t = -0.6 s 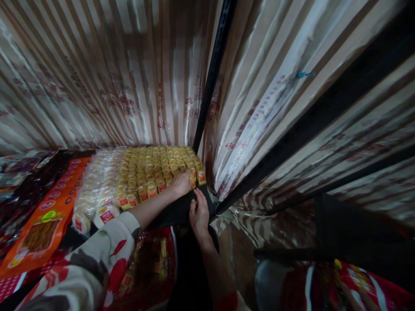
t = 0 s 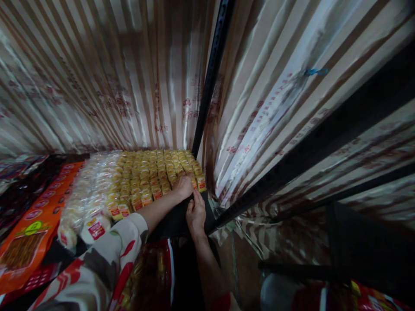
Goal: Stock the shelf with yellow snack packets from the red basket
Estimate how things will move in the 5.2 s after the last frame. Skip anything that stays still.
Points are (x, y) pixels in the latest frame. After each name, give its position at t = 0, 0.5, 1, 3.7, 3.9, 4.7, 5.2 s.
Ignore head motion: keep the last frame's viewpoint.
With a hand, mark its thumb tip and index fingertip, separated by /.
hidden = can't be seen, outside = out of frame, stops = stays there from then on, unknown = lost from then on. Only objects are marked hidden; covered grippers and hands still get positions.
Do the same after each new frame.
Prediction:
yellow snack packet: hidden hidden hidden (132, 265) (143, 249) (184, 186) (185, 184)
right hand: (194, 202)/(193, 189) (192, 205)/(191, 190) (190, 207)/(189, 192) (134, 279)/(129, 276) (147, 259)/(145, 245) (186, 211)/(184, 196) (186, 206)/(185, 189)

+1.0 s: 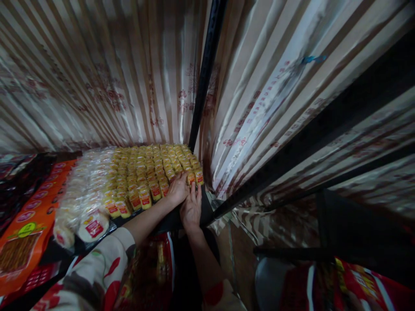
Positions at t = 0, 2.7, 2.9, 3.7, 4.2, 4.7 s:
yellow snack packet: hidden (133, 258) (143, 243) (182, 180) stops
right hand: (188, 201)/(187, 186) (135, 272)/(131, 270) (147, 253)/(145, 240) (184, 205)/(182, 190) (184, 200)/(182, 184) (180, 200)/(181, 185)

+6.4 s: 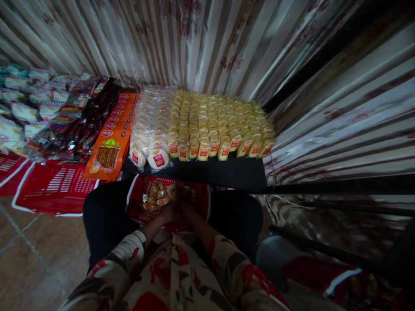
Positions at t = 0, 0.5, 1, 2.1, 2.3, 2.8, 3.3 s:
yellow snack packet: hidden hidden (183, 196) (236, 167) (239, 159) (245, 148) (245, 147)

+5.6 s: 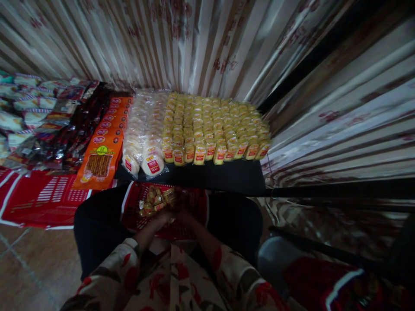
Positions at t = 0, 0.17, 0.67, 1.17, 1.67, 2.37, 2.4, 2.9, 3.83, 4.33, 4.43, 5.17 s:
yellow snack packet: hidden (170, 213) (190, 208) (219, 189) (246, 159) (243, 152) stops

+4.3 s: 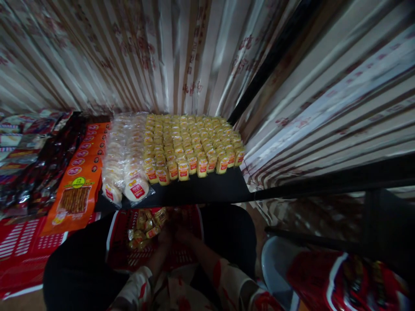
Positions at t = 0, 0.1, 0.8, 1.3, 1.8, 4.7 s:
yellow snack packet: hidden hidden (187, 209) (235, 169) (236, 162) (233, 164)

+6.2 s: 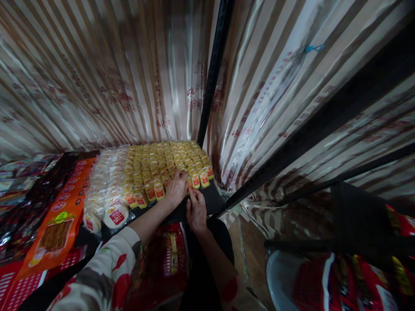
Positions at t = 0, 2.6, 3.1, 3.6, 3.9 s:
yellow snack packet: (187, 181) (176, 185) stops

